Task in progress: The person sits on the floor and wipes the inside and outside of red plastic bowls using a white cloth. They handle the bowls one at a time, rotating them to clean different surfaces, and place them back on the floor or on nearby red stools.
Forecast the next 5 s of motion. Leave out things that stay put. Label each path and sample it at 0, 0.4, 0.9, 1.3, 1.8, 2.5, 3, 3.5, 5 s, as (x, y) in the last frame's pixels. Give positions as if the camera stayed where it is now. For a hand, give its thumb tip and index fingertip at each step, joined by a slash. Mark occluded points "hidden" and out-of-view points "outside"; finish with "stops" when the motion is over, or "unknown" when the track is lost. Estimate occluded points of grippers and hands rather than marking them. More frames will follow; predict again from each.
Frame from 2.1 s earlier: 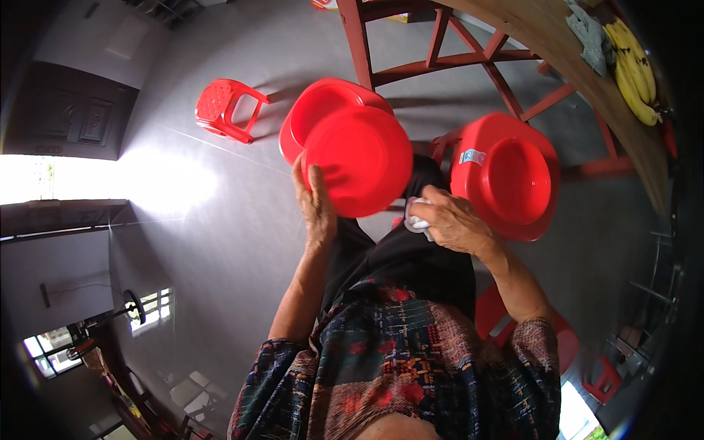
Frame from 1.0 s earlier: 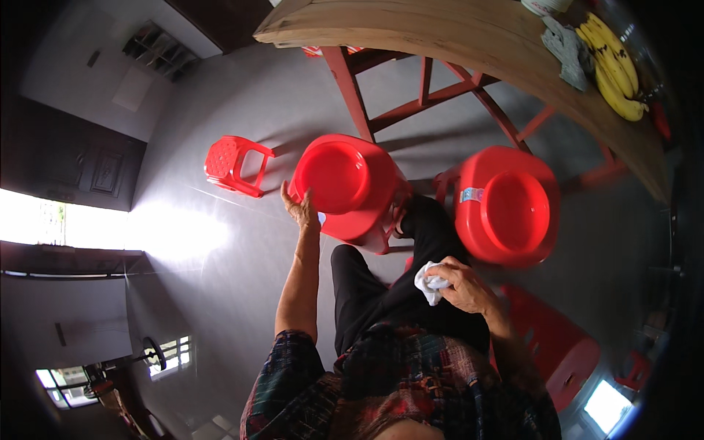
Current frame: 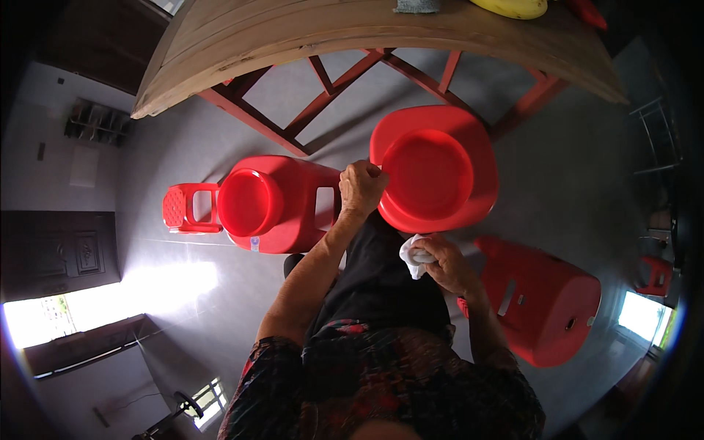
red plastic bowl: (427, 174) (425, 176) (423, 179) (433, 172) (372, 166) (305, 200) (314, 198) (318, 205) (303, 221)
white cloth: (416, 255) (426, 245) (424, 246) (422, 246) (405, 167) (348, 178) (321, 165) (313, 177) (285, 203)
left hand: (384, 175)/(373, 172) (384, 177)/(373, 177) (385, 170)/(373, 170) (389, 158)/(384, 159) (347, 196)/(343, 180) (296, 219)/(275, 195) (290, 217)/(301, 198) (281, 222)/(302, 199) (265, 228)/(277, 207)
right hand: (428, 264)/(414, 247) (437, 252)/(426, 233) (435, 252)/(424, 232) (434, 253)/(423, 234) (415, 183)/(404, 162) (357, 192)/(359, 192) (330, 183)/(320, 163) (320, 192)/(310, 172) (293, 220)/(290, 213)

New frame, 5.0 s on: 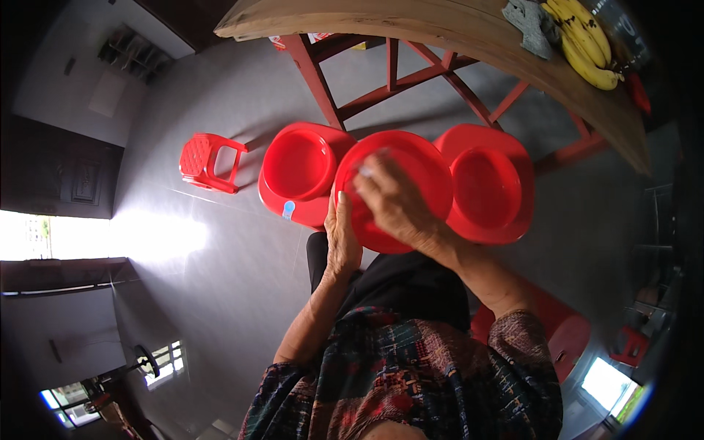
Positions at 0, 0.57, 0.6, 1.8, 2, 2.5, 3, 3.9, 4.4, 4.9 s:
red plastic bowl: (394, 191) (390, 187) (393, 190) (387, 189) (385, 180) (382, 186) (388, 176) (375, 181) (375, 184) (378, 178)
white cloth: (366, 172) (375, 217) (372, 208) (342, 172) (387, 124) (395, 234) (337, 179) (385, 171) (384, 220) (401, 214)
left hand: (336, 190)/(346, 175) (336, 188)/(350, 176) (339, 190)/(355, 179) (324, 184)/(342, 169) (335, 181)/(340, 167) (333, 186)/(335, 171) (316, 193)/(343, 177) (322, 189)/(327, 172) (322, 187)/(327, 175) (372, 234)/(359, 205)
right hand: (369, 190)/(368, 182) (382, 225)/(376, 217) (375, 218)/(369, 210) (352, 191)/(346, 181) (381, 152)/(381, 143) (399, 235)/(399, 224) (341, 193)/(335, 171) (388, 195)/(389, 187) (394, 226)/(394, 223) (407, 217)/(407, 217)

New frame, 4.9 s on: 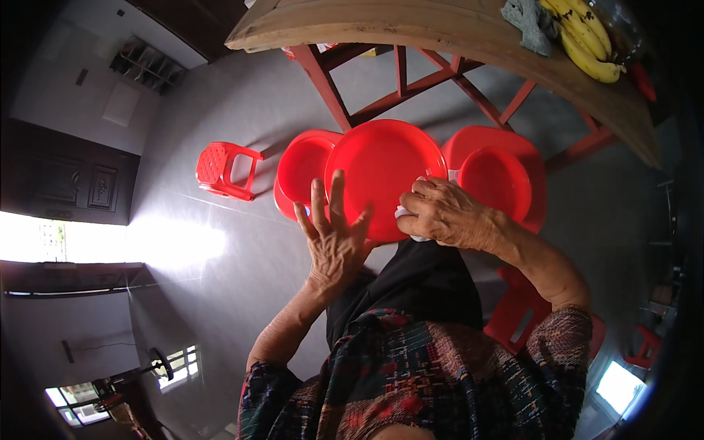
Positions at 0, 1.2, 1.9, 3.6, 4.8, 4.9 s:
red plastic bowl: (386, 181) (385, 201) (402, 222) (381, 203) (389, 222) (393, 219)
white cloth: (409, 217) (390, 192) (410, 201) (377, 205) (378, 192) (400, 183)
left hand: (382, 237)/(368, 209) (402, 234)/(394, 222) (410, 260)/(404, 233) (358, 221)/(365, 200) (359, 228)/(379, 241) (365, 230)/(378, 252)
right hand: (415, 220)/(415, 219) (390, 209)/(390, 186) (406, 205)/(402, 192) (376, 222)/(379, 199) (379, 197)/(375, 182) (397, 187)/(391, 171)

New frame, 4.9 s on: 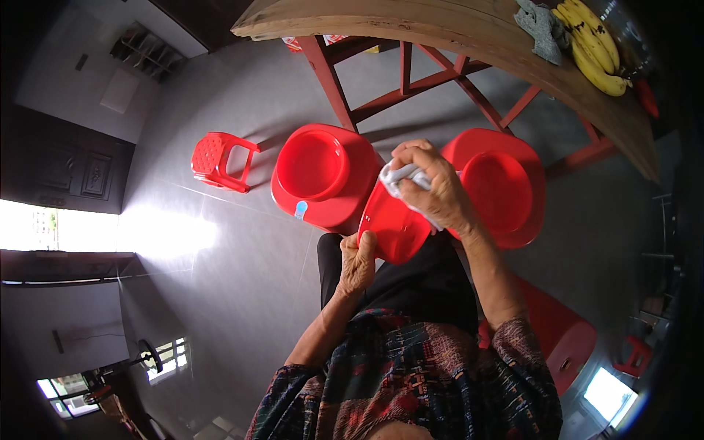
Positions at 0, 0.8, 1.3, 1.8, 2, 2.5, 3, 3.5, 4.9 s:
red plastic bowl: (396, 218) (390, 194) (389, 207) (398, 217) (403, 222) (388, 218) (382, 205) (387, 211) (397, 214)
white cloth: (407, 181) (383, 212) (396, 193) (425, 182) (430, 183) (400, 192) (382, 208) (419, 177) (362, 186)
left hand: (367, 228)/(379, 250) (397, 237)/(393, 220) (403, 246)/(397, 229) (404, 267)/(399, 250) (400, 280)/(399, 244) (397, 260)/(389, 231) (396, 247)/(385, 220) (387, 262)/(378, 230) (347, 209)/(366, 197)
right hand: (403, 186)/(398, 168) (380, 227)/(375, 214) (392, 198)/(392, 181) (420, 182)/(408, 168) (422, 187)/(414, 176) (393, 206)/(392, 187) (375, 212)/(375, 195) (417, 157)/(405, 154) (363, 202)/(359, 184)

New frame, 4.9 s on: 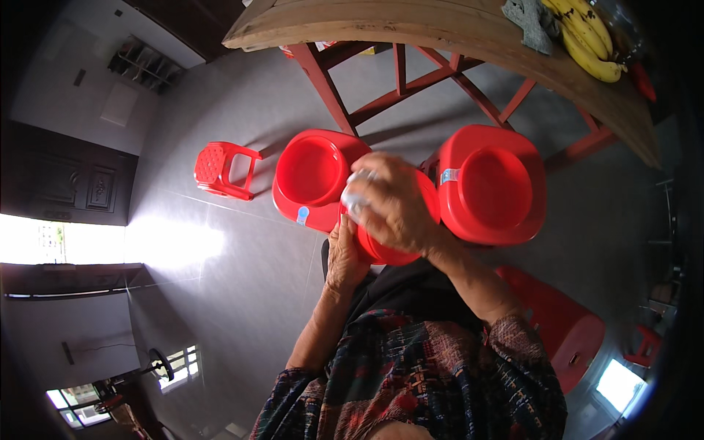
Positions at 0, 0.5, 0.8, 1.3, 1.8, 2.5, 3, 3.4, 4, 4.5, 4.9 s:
red plastic bowl: (395, 217) (364, 200) (365, 190) (376, 199) (391, 207) (376, 185) (387, 189) (367, 198) (375, 202) stops
white cloth: (356, 192) (416, 182) (369, 219) (374, 182) (392, 165) (413, 183) (447, 165) (441, 175) (370, 205) (373, 178) (363, 235)
left hand: (345, 214)/(363, 201) (308, 206)/(338, 187) (314, 202)/(349, 185) (323, 203)/(357, 186) (360, 212)/(380, 221) (398, 209)/(394, 199) (394, 229)/(357, 195) (336, 223)/(322, 197) (329, 210)/(331, 196) (333, 207)/(332, 192) (331, 209)/(348, 209)
right hand: (358, 208)/(353, 190) (422, 185)/(417, 165) (375, 237)/(366, 215) (383, 195)/(373, 170) (403, 169)/(393, 152) (414, 190)/(415, 163) (434, 179)/(439, 157) (437, 173)/(439, 159) (386, 231)/(363, 207) (383, 191)/(370, 169) (369, 249)/(353, 226)

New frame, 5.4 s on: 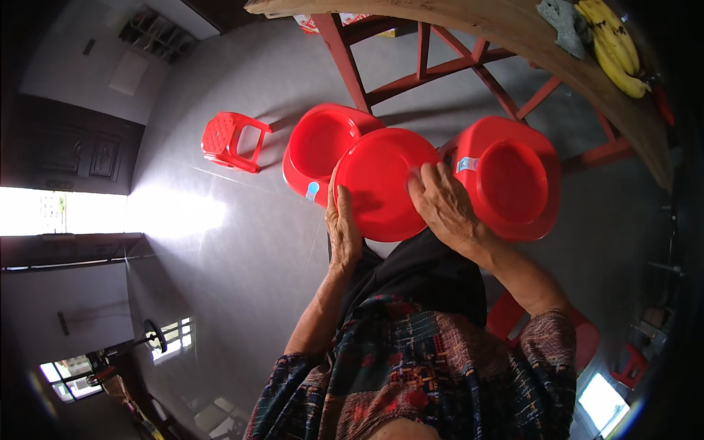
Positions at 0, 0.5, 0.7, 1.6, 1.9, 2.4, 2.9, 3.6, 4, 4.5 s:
red plastic bowl: (389, 185) (397, 177) (386, 178) (394, 183) (395, 179) (382, 184) (389, 174) (317, 145) (324, 147) (324, 147)
white cloth: (415, 179) (350, 167) (363, 218) (413, 203) (390, 154) (391, 233) (382, 193) (441, 246) (437, 244) (457, 245)
left hand: (340, 184)/(345, 172) (331, 187)/(349, 173) (313, 189)/(352, 183) (348, 177)/(345, 163) (336, 182)/(350, 169) (326, 188)/(330, 178) (353, 182)/(336, 165) (283, 157)/(283, 159) (298, 156)/(276, 152) (314, 148)/(293, 142)
right hand: (424, 195)/(413, 180) (359, 182)/(353, 157) (373, 224)/(358, 213) (417, 220)/(413, 210) (397, 167)/(393, 139) (400, 242)/(389, 238) (388, 210)/(370, 189) (454, 252)/(430, 236) (448, 249)/(426, 233) (465, 253)/(447, 232)

